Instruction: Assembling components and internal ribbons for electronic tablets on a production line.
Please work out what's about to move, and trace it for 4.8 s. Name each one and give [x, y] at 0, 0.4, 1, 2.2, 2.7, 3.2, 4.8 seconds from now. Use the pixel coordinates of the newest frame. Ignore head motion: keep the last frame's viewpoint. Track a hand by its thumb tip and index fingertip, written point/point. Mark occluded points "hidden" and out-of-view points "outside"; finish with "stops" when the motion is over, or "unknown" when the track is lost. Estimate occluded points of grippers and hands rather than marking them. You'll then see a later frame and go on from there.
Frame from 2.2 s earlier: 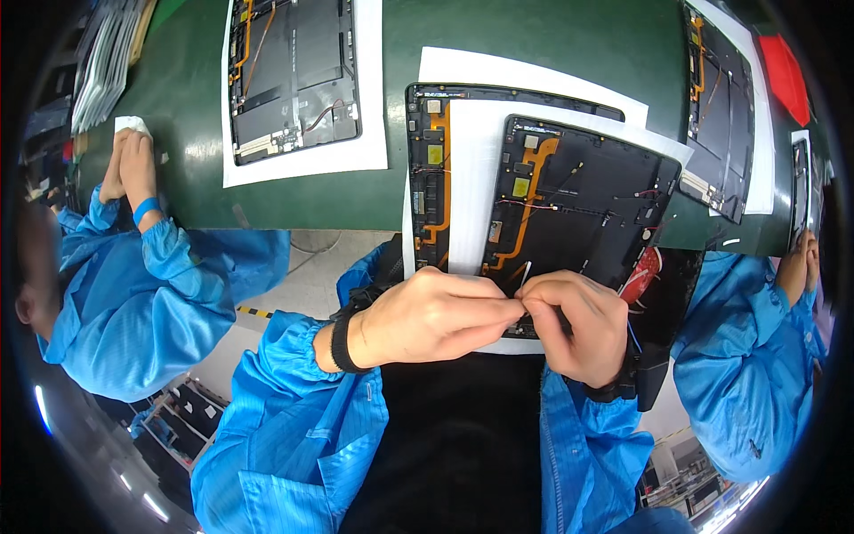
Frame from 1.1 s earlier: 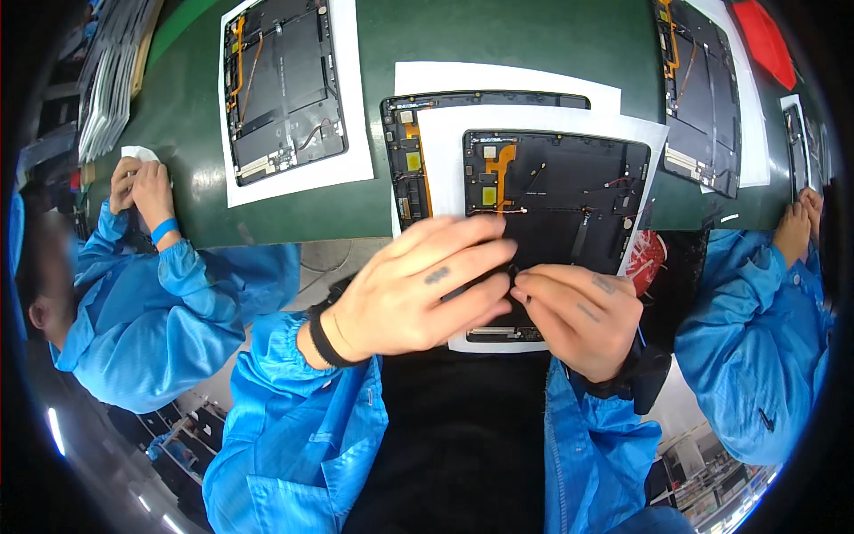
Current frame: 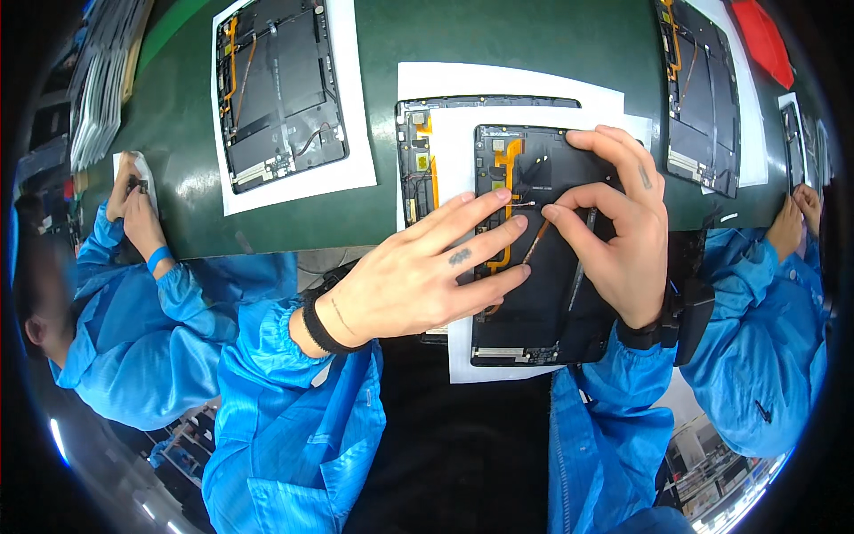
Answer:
black tablet housing with orange ribbon: [550, 244] [548, 243] [547, 241] [562, 225] [562, 225] [562, 225] [567, 230]
white protective sheet: [536, 244] [537, 243] [539, 241] [545, 221] [545, 221] [545, 221] [554, 226]
small dark tape strip: hidden hidden hidden [575, 342] [554, 344] [542, 330] hidden
left hand: [484, 303]/[520, 275] [485, 305]/[520, 275] [510, 275]/[545, 230] [549, 353]/[572, 357] [526, 376]/[550, 356] [530, 374]/[549, 354] [502, 319]/[531, 303]
right hand: [563, 212]/[574, 208] [567, 213]/[576, 210] [568, 208]/[577, 201] [548, 379]/[554, 363] [548, 377]/[560, 352] [554, 361]/[557, 347] [599, 309]/[597, 287]

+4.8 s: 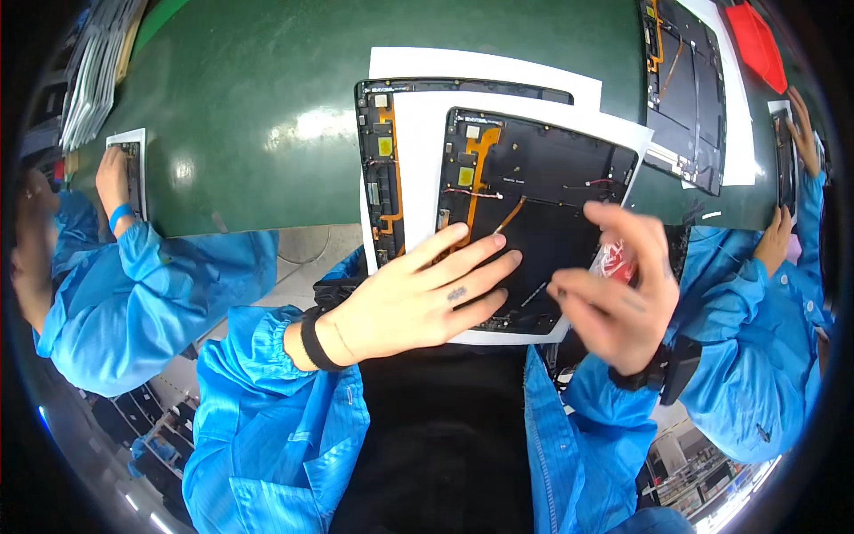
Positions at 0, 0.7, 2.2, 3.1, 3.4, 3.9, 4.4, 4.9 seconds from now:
black tablet housing with orange ribbon: [531, 220] [515, 222] [523, 220] [510, 221] [510, 223] [506, 237] [513, 242] [513, 246]
white protective sheet: [518, 216] [496, 218] [506, 220] [496, 221] [496, 223] [496, 236] [500, 241] [501, 246]
left hand: [465, 312]/[495, 296] [453, 306]/[502, 306] [475, 307]/[508, 294] [498, 278]/[535, 255] [501, 265]/[540, 241] [496, 272]/[537, 243] [492, 286]/[531, 251] [493, 293]/[533, 256]
right hand: [565, 304]/[560, 280] [552, 206]/[553, 192] [558, 200]/[556, 183] [559, 202]/[555, 187] [557, 201]/[556, 186] [553, 198]/[555, 188] [555, 206]/[560, 199] [557, 201]/[562, 194]

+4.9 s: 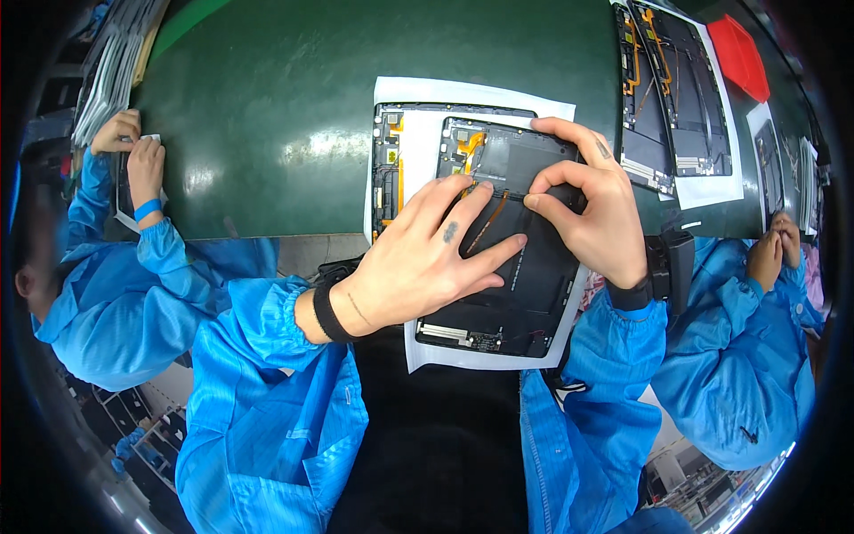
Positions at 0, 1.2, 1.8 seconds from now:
small dark tape strip: [475, 160] hidden [476, 187]
left hand: [485, 282]/[519, 247] [500, 265]/[539, 225] [413, 203]/[423, 148]
right hand: [538, 199]/[542, 193] [575, 164]/[563, 145] [574, 163]/[566, 140]

